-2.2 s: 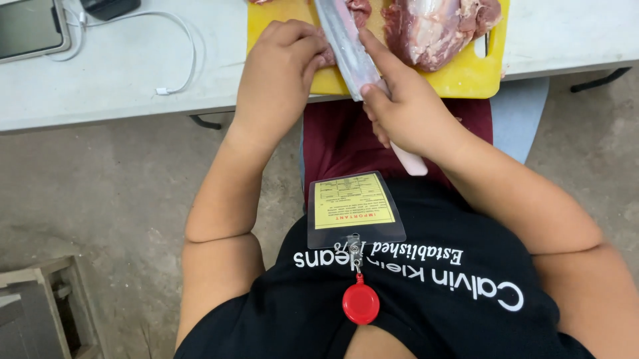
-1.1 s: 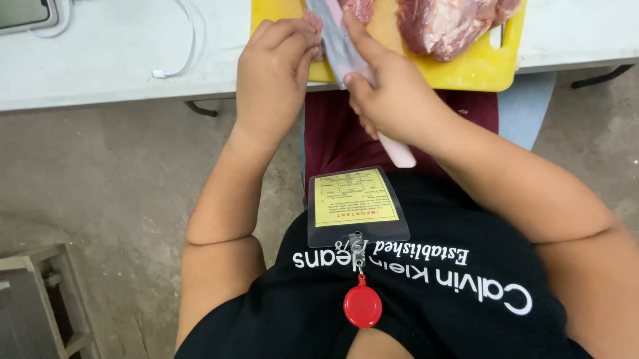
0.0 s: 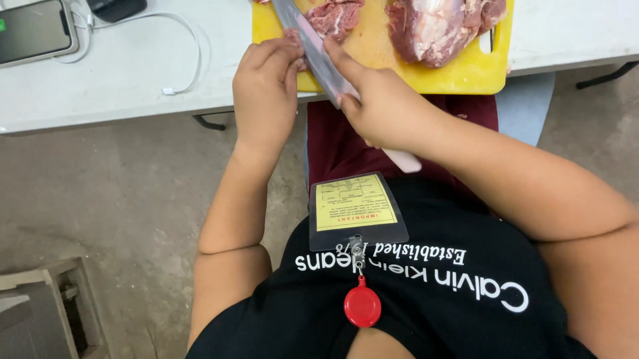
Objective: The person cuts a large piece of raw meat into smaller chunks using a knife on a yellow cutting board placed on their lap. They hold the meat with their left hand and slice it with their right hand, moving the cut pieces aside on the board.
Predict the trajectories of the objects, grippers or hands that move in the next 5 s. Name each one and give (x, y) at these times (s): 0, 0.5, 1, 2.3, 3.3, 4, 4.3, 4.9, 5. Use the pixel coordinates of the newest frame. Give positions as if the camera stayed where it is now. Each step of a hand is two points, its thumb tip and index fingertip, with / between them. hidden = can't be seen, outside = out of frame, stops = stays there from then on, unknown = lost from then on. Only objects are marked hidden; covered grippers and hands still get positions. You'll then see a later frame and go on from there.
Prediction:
kitchen knife with pale pink handle: (334, 80) (329, 78) (351, 115) (331, 92) (399, 68) (431, 44) (449, 46) (380, 54) (378, 43)
small slab of raw meat: (329, 22) (325, 22) (308, 40) (319, 38) (330, 52) outside outside (346, 31) (346, 34)
left hand: (291, 62)/(300, 50) (287, 63)/(297, 54) (248, 57)/(257, 40) (276, 51)/(283, 55) (268, 37)/(267, 35) outside (349, 1)/(328, 9) (345, 55)/(345, 44) (343, 56)/(345, 45)
right hand: (343, 99)/(326, 37) (342, 97)/(322, 39) (399, 158)/(359, 103) (365, 129)/(338, 70) (418, 102)/(397, 29) (439, 85)/(453, 8) (444, 83)/(475, 4) (388, 71)/(372, 8) (383, 59)/outside

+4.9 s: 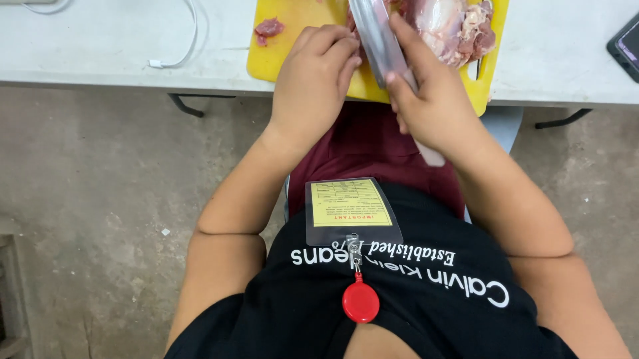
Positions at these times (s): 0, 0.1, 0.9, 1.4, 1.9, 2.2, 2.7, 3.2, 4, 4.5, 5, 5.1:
kitchen knife with pale pink handle: (389, 62) (389, 51) (391, 100) (374, 66) (366, 64) (380, 97) (391, 120) (390, 91) (373, 95) (399, 68) (378, 58) (374, 52)
thin slice of raw meat: hidden hidden hidden hidden hidden hidden hidden hidden (322, 52) (294, 22) (307, 28) (307, 28)
left hand: (354, 57)/(356, 47) (351, 58)/(354, 48) (340, 53)/(344, 50) (339, 55)/(343, 50) (336, 55)/(340, 51) (336, 55)/(343, 51) (325, 63)/(332, 26) (307, 56)/(324, 48) (298, 49)/(317, 41) (262, 21)/(289, 7) (347, 58)/(350, 51) (345, 58)/(350, 54)
right hand: (394, 79)/(388, 18) (392, 67)/(385, 7) (406, 132)/(398, 77) (387, 94)/(377, 34) (378, 88)/(366, 31) (392, 120)/(381, 62) (417, 165)/(396, 112) (413, 145)/(404, 85) (416, 149)/(389, 92) (419, 109)/(409, 37) (386, 79)/(382, 21) (382, 75)/(379, 11)

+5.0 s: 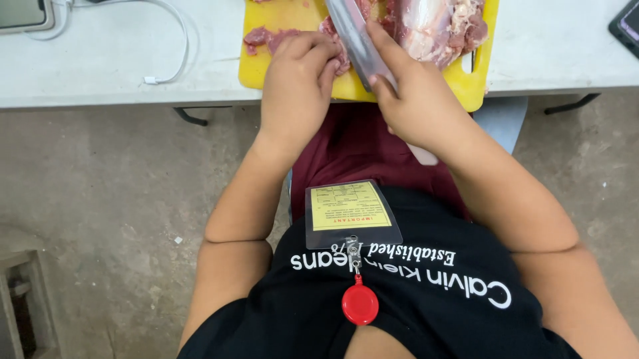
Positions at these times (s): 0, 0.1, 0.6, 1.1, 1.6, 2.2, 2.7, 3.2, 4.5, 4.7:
kitchen knife with pale pink handle: (365, 58) (361, 52) (363, 72) (370, 97) (370, 99) (367, 113) (366, 93) (349, 62) (374, 85) (362, 68)
small slab of raw meat: (339, 42) (338, 41) (336, 42) (340, 44) (345, 33) (338, 33) (343, 29) (347, 25) (334, 46) (338, 30)
left hand: (335, 60)/(338, 53) (333, 60)/(338, 56) (330, 61)/(336, 56) (323, 58)/(332, 52) (322, 51)/(328, 47) (318, 64)/(304, 39) (316, 62)/(316, 65) (313, 60)/(310, 63) (326, 71)/(330, 63) (334, 66)/(333, 58)
right hand: (375, 78)/(367, 20) (372, 75)/(363, 10) (377, 94)/(366, 35) (383, 120)/(372, 62) (386, 131)/(374, 71) (405, 167)/(390, 109) (392, 138)/(377, 81) (399, 117)/(361, 50) (387, 108)/(378, 49) (370, 90)/(360, 35)

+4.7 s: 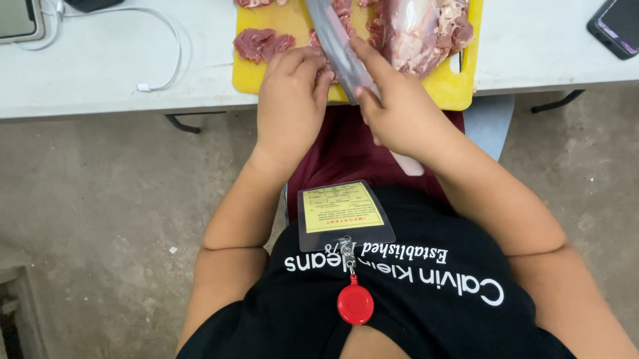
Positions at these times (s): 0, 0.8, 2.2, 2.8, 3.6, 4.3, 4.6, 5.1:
kitchen knife with pale pink handle: (353, 72) (358, 80) (379, 57) (343, 82) (461, 70) (400, 94) (413, 73) (424, 83)
small slab of raw meat: (329, 35) (334, 40) (332, 44) (335, 33) (335, 33) (310, 41) (341, 39) (340, 58)
left hand: (327, 70)/(326, 62) (328, 65)/(331, 54) (311, 62)/(304, 45) (273, 47)/(274, 40) (309, 14)/(297, 1) (296, 16)/(312, 0) (341, 6)/(333, 4) (323, 41)/(330, 37)
right hand: (362, 93)/(351, 40) (371, 100)/(356, 44) (398, 105)/(388, 37) (362, 115)/(351, 55) (473, 111)/(480, 35) (422, 133)/(411, 77) (428, 110)/(424, 55) (435, 107)/(440, 48)

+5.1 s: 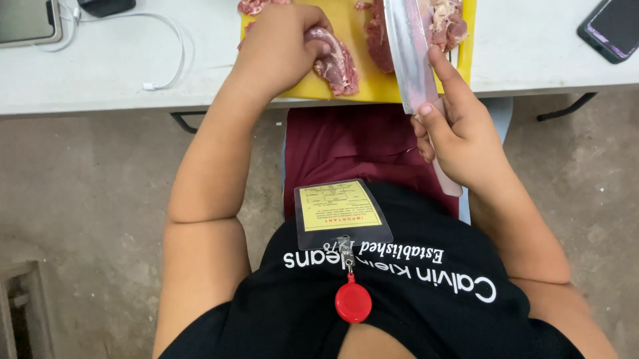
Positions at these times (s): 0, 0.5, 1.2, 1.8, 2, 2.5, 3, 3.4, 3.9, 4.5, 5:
kitchen knife with pale pink handle: (417, 85) (405, 87) (364, 65) (357, 70) (361, 104) (352, 102) (348, 105) (335, 92) (364, 99) (380, 88) (404, 81)
small slab of raw meat: (335, 62) (338, 36) (337, 45) (348, 44) (342, 44) (338, 43) (337, 46) (338, 40) (327, 49) (327, 49) (361, 53)
left hand: (319, 45)/(326, 41) (304, 62)/(305, 45) (329, 60)/(328, 47) (330, 64)/(331, 58) (320, 61)/(321, 57) (312, 61)/(314, 59) (307, 60)/(311, 60) (309, 61)/(314, 60) (269, 34)/(275, 47) (276, 36)/(280, 38) (355, 54)/(346, 69)
right hand: (428, 108)/(432, 51) (415, 111)/(420, 53) (368, 85)/(365, 26) (365, 91)/(359, 34) (371, 128)/(368, 74) (366, 129)/(360, 73) (358, 129)/(352, 74) (347, 119)/(342, 62) (377, 124)/(373, 66) (389, 108)/(389, 51) (406, 96)/(416, 38)

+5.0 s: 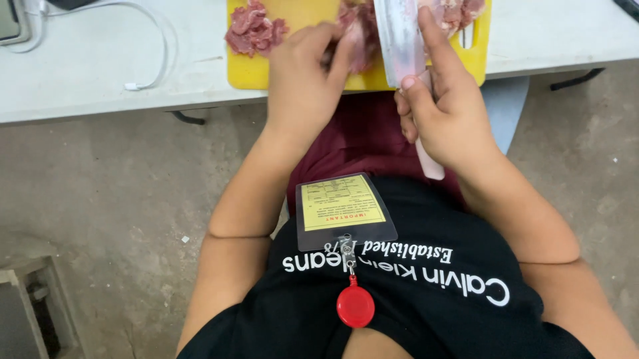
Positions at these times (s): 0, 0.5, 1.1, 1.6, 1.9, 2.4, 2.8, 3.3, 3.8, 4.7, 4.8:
kitchen knife with pale pink handle: (406, 65) (412, 69) (434, 61) (376, 78) (372, 68) (370, 85) (368, 76) (358, 55) (352, 56) (364, 46) (363, 30)
small slab of raw meat: (355, 36) (351, 34) (335, 55) (337, 59) (341, 57) (337, 59) (336, 59) (339, 61) (334, 60) (328, 16) (329, 4)
left hand: (349, 37)/(341, 54) (331, 54)/(340, 37) (329, 9)/outside (313, 56)/(324, 35) (339, 60)/(342, 44) (334, 58)/(336, 44) (329, 54)/(330, 37) (329, 55)/(335, 41) (324, 52)/(331, 41) (335, 8)/outside outside
right hand: (409, 82)/(420, 13) (415, 87)/(434, 21) (435, 84)/(467, 14) (388, 107)/(392, 41) (380, 91)/(382, 26) (380, 113)/(378, 44) (381, 104)/(372, 34) (374, 85)/(361, 18) (366, 83)/(351, 17) (393, 91)/(375, 22) (390, 87)/(373, 14)

